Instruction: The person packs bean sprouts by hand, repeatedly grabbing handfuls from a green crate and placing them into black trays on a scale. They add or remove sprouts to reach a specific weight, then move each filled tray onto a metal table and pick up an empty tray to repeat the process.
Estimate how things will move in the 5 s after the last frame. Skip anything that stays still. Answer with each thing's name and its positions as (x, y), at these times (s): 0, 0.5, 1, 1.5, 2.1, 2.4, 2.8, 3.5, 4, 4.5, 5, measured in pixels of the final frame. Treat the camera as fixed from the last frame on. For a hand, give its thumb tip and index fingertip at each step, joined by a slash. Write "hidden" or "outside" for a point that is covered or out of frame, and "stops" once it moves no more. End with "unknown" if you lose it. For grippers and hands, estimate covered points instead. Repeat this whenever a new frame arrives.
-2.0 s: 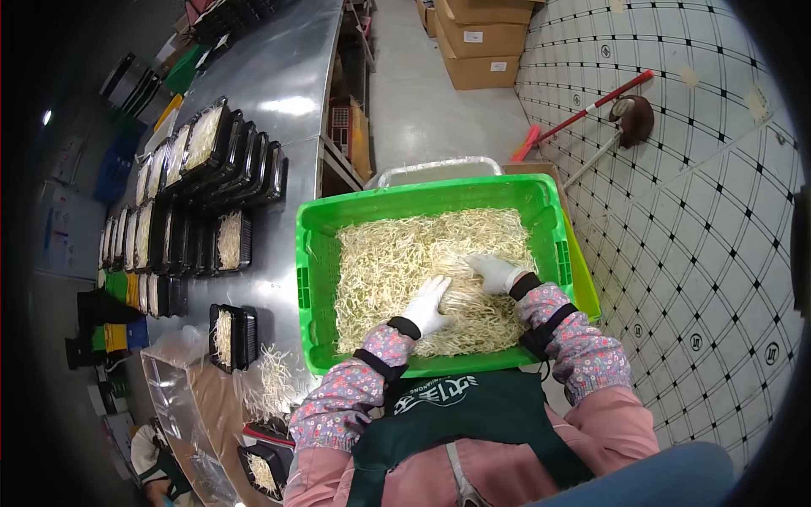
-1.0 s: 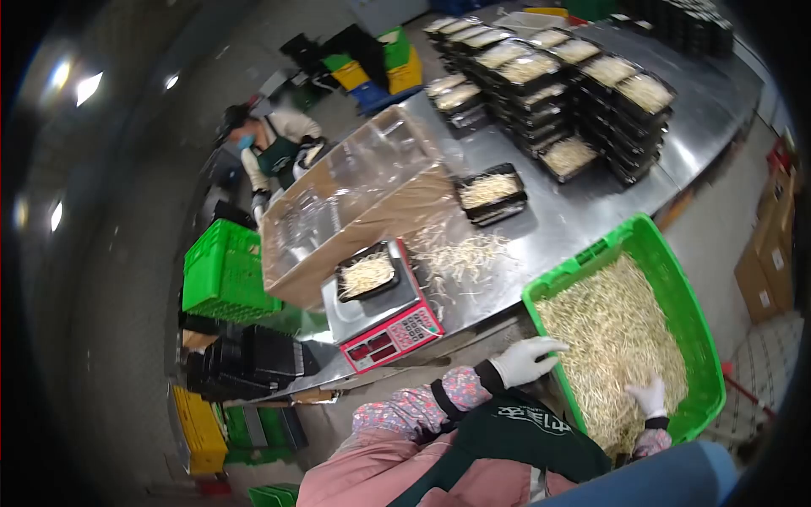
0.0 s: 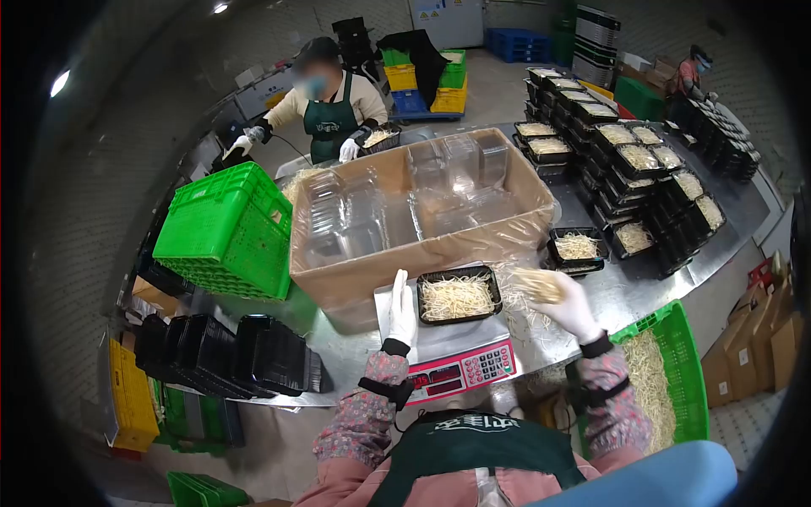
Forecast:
handful of bean sprouts: (533, 286) (456, 291) (482, 281) (560, 251) (519, 255) (474, 276) (525, 258) (557, 252) (576, 234) (583, 232) hidden
left hand: (410, 292)/(400, 275) (447, 293)/(444, 272) (449, 297)/(446, 278) (402, 286)/(402, 269) (484, 308)/(471, 272) (455, 290)/(446, 263) (458, 299)/(455, 275) (484, 307)/(471, 276) (492, 310)/(471, 274) (477, 309)/(455, 266) (485, 306)/(466, 266)
right hand: (534, 306)/(539, 274) (450, 311)/(449, 276) (502, 281)/(498, 277) (565, 272)/(558, 259) (530, 265)/(520, 249) (484, 284)/(480, 281) (536, 266)/(531, 252) (563, 263)/(555, 248) (583, 245)/(577, 225) (520, 281)/(513, 242) (519, 260)/(521, 259)

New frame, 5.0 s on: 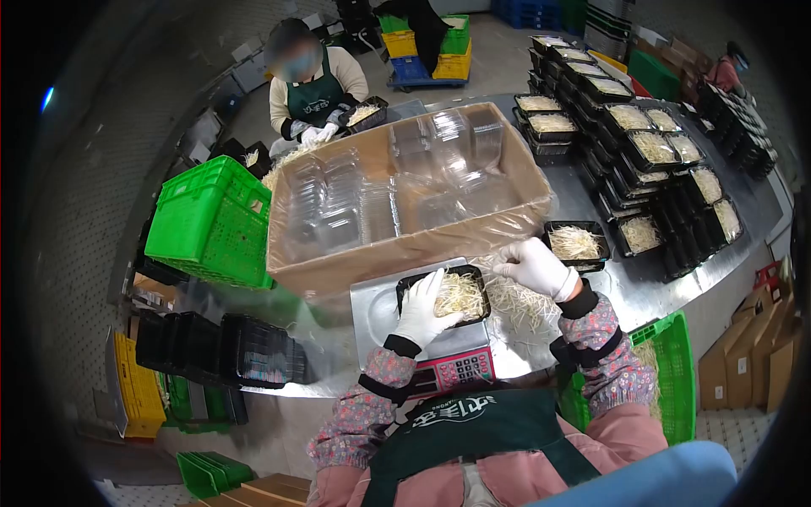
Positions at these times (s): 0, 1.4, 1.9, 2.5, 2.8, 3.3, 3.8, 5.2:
black tray of bean sprouts: (447, 298) (447, 298) (447, 298) (441, 305) (437, 305) (439, 307) (549, 314) (649, 221)
black tray of bean sprouts: (575, 243) (575, 243) (575, 243) (575, 243) (575, 243) (575, 243) (575, 243) (434, 304)
clear plastic lid: hidden (433, 183) (457, 188) (441, 301) (436, 302) (440, 304) (549, 313) (649, 220)
left hand: (460, 316)/(440, 271) (445, 318)/(422, 283) (346, 310)/(341, 296) (397, 284)/(394, 277) (399, 295)/(396, 289) (412, 336)/(406, 333) (501, 312)/(499, 298) (404, 329)/(397, 324)
right hand: (496, 274)/(500, 271) (432, 201)/(433, 197) (484, 195)/(474, 159) (470, 273)/(475, 269) (463, 273)/(464, 274) (478, 315)/(489, 313) (572, 300)/(567, 286) (530, 278)/(529, 266)

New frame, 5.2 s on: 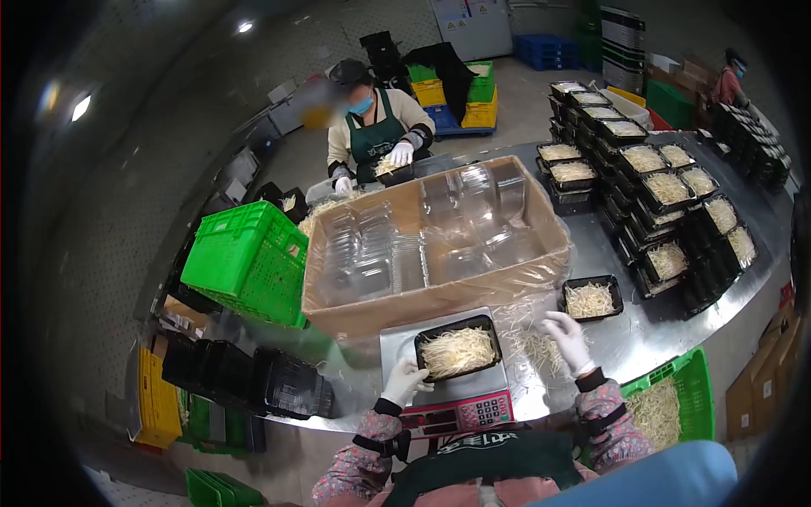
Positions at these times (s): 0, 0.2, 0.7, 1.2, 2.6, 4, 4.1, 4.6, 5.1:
handful of bean sprouts: hidden hidden hidden hidden (672, 474) (669, 459) (680, 440) (453, 346) (462, 347)
left hand: (428, 371)/(422, 367) (420, 356)/(401, 333) (450, 353)/(452, 336) (584, 418)/(606, 377) (641, 459)/(653, 459) (573, 444)/(582, 432) (547, 434)/(556, 420) (401, 341)/(387, 318) (453, 352)/(448, 328)
right hand: (547, 325)/(547, 314) (483, 341)/(495, 313) (444, 365)/(458, 335) (644, 483)/(671, 476) (668, 482)/(675, 477) (660, 468)/(672, 454) (668, 453)/(682, 436) (473, 357)/(458, 327) (478, 342)/(474, 334)

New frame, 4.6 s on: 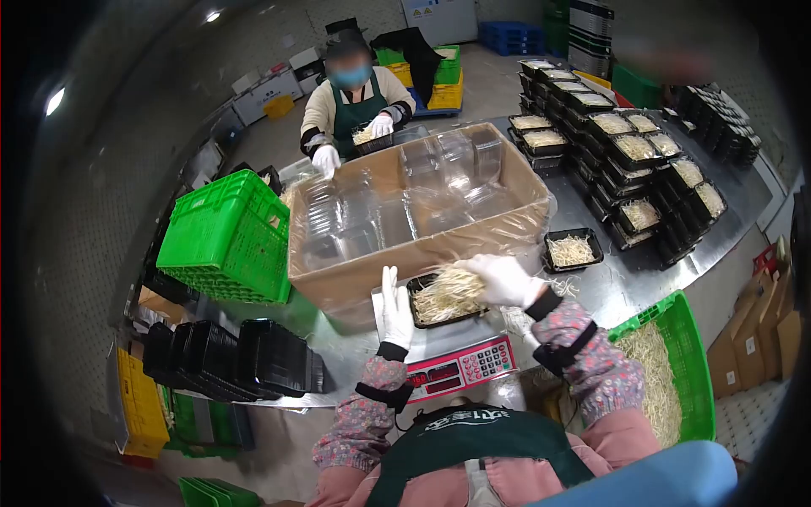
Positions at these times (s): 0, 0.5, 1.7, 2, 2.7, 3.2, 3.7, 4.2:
pinch of bean sprouts: hidden hidden hidden (462, 282) (495, 253) (453, 286) (527, 234) hidden
left hand: (401, 288)/(385, 267) (451, 298)/(444, 275) (419, 282)/(411, 268) (451, 296)/(439, 278) (413, 301)/(387, 273) (455, 309)/(426, 269) (461, 312)/(439, 269) (479, 305)/(469, 275)
right hand: (477, 294)/(459, 264) (474, 287)/(470, 280) (465, 289)/(462, 251) (469, 296)/(458, 280) (502, 258)/(496, 248) (462, 293)/(451, 285) (538, 236)/(533, 227) (491, 266)/(491, 242)

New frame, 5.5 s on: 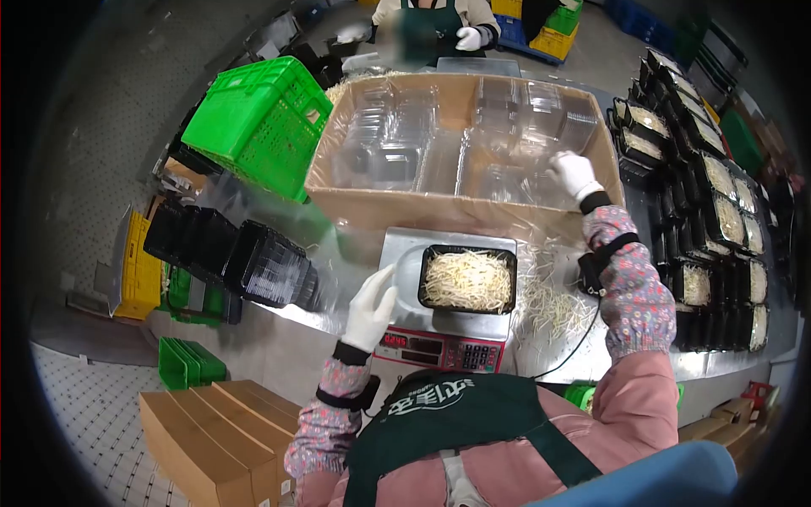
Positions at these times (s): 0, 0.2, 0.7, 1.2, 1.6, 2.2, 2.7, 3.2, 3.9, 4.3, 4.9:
black tray of bean sprouts: (468, 280) (468, 280) (468, 280) (468, 280) (466, 277) (466, 282) (502, 306) (708, 281) (697, 291) (705, 286) (705, 286)
black tray of bean sprouts: (614, 280) (614, 280) (614, 280) (614, 280) (614, 280) (614, 280) (614, 280) (614, 280) (614, 280) (612, 281) (572, 259)
clear plastic lid: (539, 181) (547, 172) (570, 200) (516, 282) (467, 275) (467, 281) (507, 308) (709, 280) (698, 291) (706, 285) (706, 285)
left hand: (392, 291)/(387, 269) (448, 290)/(437, 247) (488, 301)/(485, 264) (418, 285)/(417, 256) (428, 253)/(424, 241) (427, 281)/(424, 275) (459, 308)/(453, 296) (549, 295)/(555, 282) (587, 283)/(584, 266) (589, 280)/(576, 270) (532, 270)/(541, 261)
right hand: (549, 172)/(553, 166) (587, 168)/(582, 143) (603, 210)/(602, 194) (548, 296)/(551, 267) (506, 256)/(511, 253) (507, 277)/(516, 284) (551, 324)/(562, 304) (720, 297)/(722, 302) (699, 281)/(711, 276) (703, 270)/(716, 264) (680, 335)/(690, 324)

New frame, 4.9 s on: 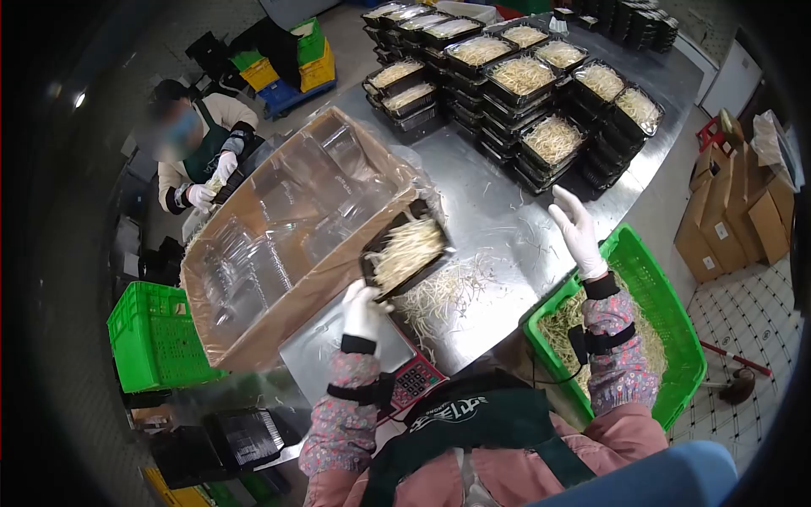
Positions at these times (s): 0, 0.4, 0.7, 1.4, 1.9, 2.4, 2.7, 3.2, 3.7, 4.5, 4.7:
black tray of bean sprouts: (405, 251) (333, 336) (335, 339) (335, 339) hidden hidden hidden hidden hidden hidden hidden
handful of bean sprouts: hidden hidden hidden hidden (643, 375) (661, 345) (670, 339) (652, 338) (648, 324) (669, 361) (669, 361)
left hand: (373, 295)/(374, 282) (309, 371)/(305, 363) (309, 363)/(287, 340) (598, 364)/(624, 326) (585, 368)/(594, 368) (609, 368)/(617, 345) (601, 352)/(613, 337) (581, 355)/(599, 354) (584, 330)/(606, 316) (607, 362)/(633, 335) (597, 371)/(631, 345)
right hand: (551, 210)/(555, 189) (490, 262)/(495, 239) (562, 315)/(575, 293) (641, 408)/(662, 396) (594, 391)/(590, 373) (615, 355)/(627, 337) (629, 359)/(625, 345) (610, 367)/(605, 345) (610, 353)/(613, 334) (625, 386)/(644, 358) (613, 393)/(636, 357)

